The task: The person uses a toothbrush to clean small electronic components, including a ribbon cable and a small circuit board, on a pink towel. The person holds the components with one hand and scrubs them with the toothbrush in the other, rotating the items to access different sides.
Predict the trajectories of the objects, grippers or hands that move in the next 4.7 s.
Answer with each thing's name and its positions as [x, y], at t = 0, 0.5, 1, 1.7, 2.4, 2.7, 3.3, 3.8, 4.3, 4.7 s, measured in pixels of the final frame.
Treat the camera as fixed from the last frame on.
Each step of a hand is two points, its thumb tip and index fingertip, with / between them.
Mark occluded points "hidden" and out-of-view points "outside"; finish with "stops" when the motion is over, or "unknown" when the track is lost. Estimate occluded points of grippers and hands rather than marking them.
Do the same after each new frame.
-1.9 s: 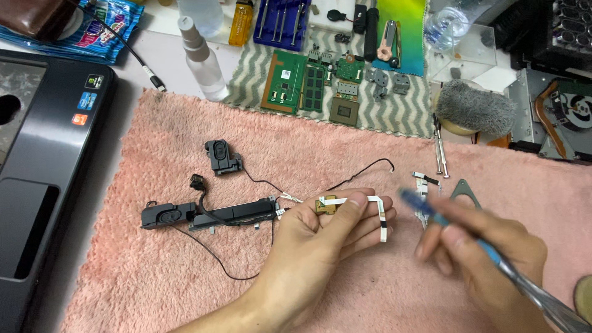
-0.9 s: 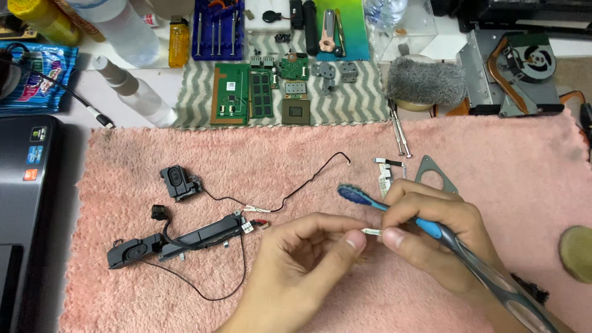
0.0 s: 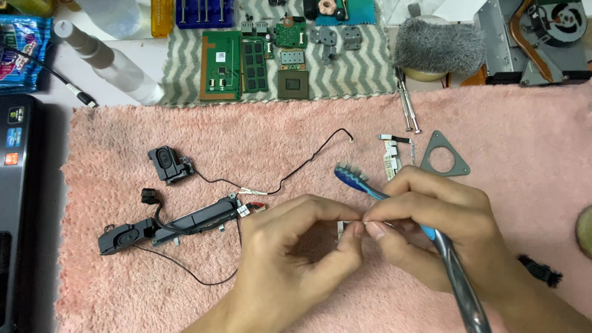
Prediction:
blue and gray toothbrush: [440, 242] [431, 260] [438, 246] [417, 254] [416, 250] [418, 248] [434, 244] [422, 254] [429, 241] [423, 252]
white ribbon cable with small yellow circuit board: [356, 223] [352, 232] [356, 226] [340, 228] [336, 227] [337, 226] [349, 225] [340, 226] [347, 221] [341, 227]
left hand: [361, 230]/[359, 224] [361, 234]/[359, 234] [360, 236]/[363, 229] [348, 230]/[344, 232] [346, 228]/[344, 232] [349, 228]/[345, 233] [358, 228]/[356, 228] [345, 230]/[346, 229] [349, 235]/[351, 223] [352, 240]/[349, 233]
right hand: [371, 225]/[366, 223] [369, 234]/[366, 234] [374, 228]/[366, 227] [361, 230]/[356, 229] [358, 229]/[355, 225] [358, 227]/[356, 226] [368, 224]/[364, 226] [362, 229]/[357, 224] [370, 221]/[364, 216] [361, 230]/[358, 228]

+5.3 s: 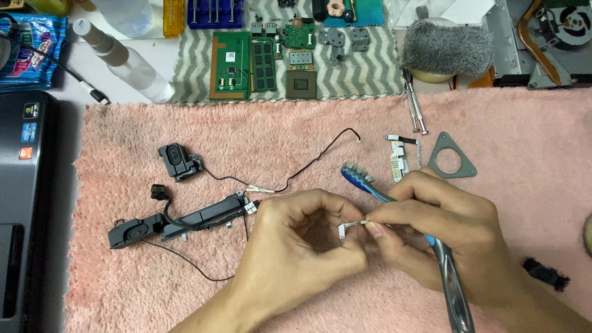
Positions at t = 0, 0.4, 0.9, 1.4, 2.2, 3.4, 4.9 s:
white ribbon cable with small yellow circuit board: [355, 224] [356, 224] [358, 223] [363, 222] [357, 243] [363, 219] [364, 216]
left hand: [363, 237]/[365, 228] [368, 231]/[370, 230] [362, 230]/[368, 232] [360, 229]/[371, 231] [369, 221]/[380, 225] [361, 214]/[374, 222] [363, 217]/[371, 219]

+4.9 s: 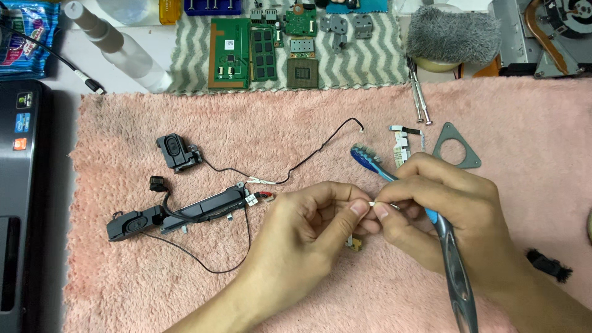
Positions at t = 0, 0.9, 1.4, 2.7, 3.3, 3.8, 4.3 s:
blue and gray toothbrush: [441, 224] [450, 217] [469, 202] [459, 216] [461, 220] [462, 210] [457, 220]
white ribbon cable with small yellow circuit board: [368, 207] [361, 201] [370, 183] [372, 202] [359, 203] [367, 191] [364, 204]
left hand: [367, 208]/[375, 210] [354, 188]/[365, 196] [365, 205]/[365, 197] [377, 219]/[367, 208] [375, 217]/[365, 198] [359, 197]/[358, 183] [365, 209]/[365, 191]
right hand: [379, 207]/[380, 209] [388, 203]/[388, 205] [399, 178]/[397, 180] [383, 200]/[385, 189] [390, 203]/[388, 194] [387, 194]/[382, 171] [382, 200]/[380, 194]

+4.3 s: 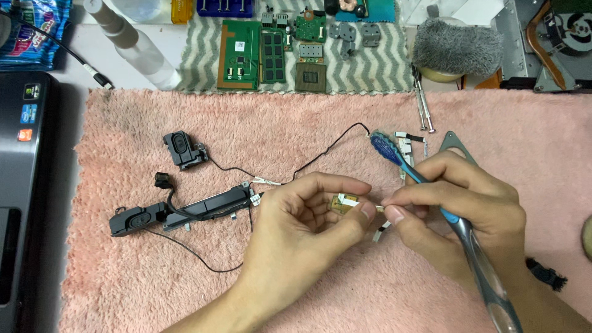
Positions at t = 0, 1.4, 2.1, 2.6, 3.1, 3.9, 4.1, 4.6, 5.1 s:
blue and gray toothbrush: [461, 226] [443, 223] [455, 227] [461, 227] [453, 222] [463, 221] [459, 222] [452, 227] [456, 221]
white ribbon cable with small yellow circuit board: [370, 207] [372, 208] [377, 210] [377, 205] [371, 195] [372, 214] [372, 215] [364, 214] [371, 216]
left hand: [371, 212]/[371, 194] [366, 206]/[352, 156] [370, 213]/[362, 164] [369, 208]/[358, 148] [369, 206]/[366, 174] [377, 229]/[381, 224] [376, 223]/[380, 220] [367, 226]/[369, 225] [369, 224]/[381, 219]
right hand: [387, 204]/[386, 199] [388, 200]/[379, 198] [399, 207]/[383, 206] [396, 198]/[383, 191] [383, 202]/[390, 195] [389, 216]/[395, 216] [386, 219]/[387, 216] [379, 223]/[377, 219] [385, 214]/[388, 216]

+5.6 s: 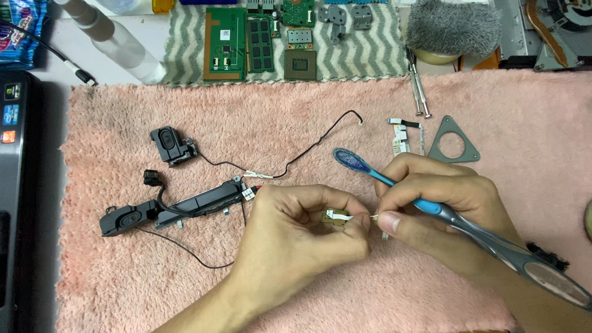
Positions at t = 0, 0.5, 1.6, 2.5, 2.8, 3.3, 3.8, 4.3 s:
left hand: [368, 230]/[371, 224] [374, 222]/[379, 219] [372, 220]/[374, 222] [371, 235]/[376, 223] [374, 234]/[377, 223] [376, 228]/[377, 222] [376, 228]/[380, 216] [371, 238]/[378, 226]

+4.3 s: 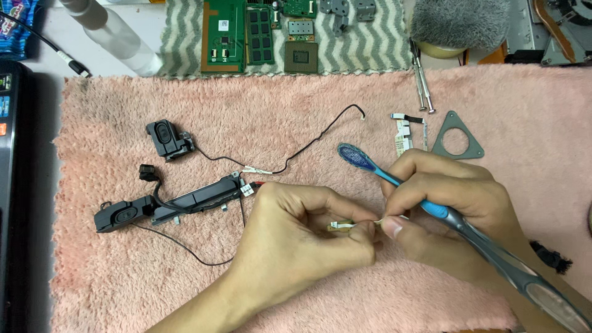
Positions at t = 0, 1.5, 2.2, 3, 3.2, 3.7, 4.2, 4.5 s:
blue and gray toothbrush: [456, 220] [455, 216] [450, 210] [443, 219] stops
white ribbon cable with small yellow circuit board: [357, 224] [362, 190] [360, 192] [349, 209] [347, 209] [351, 200] [346, 214] [348, 213]
left hand: [373, 235]/[380, 223] [365, 201]/[368, 188] [365, 204]/[375, 188] [370, 212]/[376, 194] [368, 211]/[379, 193] [364, 206]/[377, 187] [370, 214]/[378, 198] [370, 214]/[381, 194]
right hand: [382, 224]/[392, 227] [374, 194]/[386, 176] [371, 187]/[377, 172] [378, 184]/[371, 178] [380, 183]/[371, 179] [380, 187]/[369, 176] [377, 189]/[373, 181] [381, 186]/[372, 182]

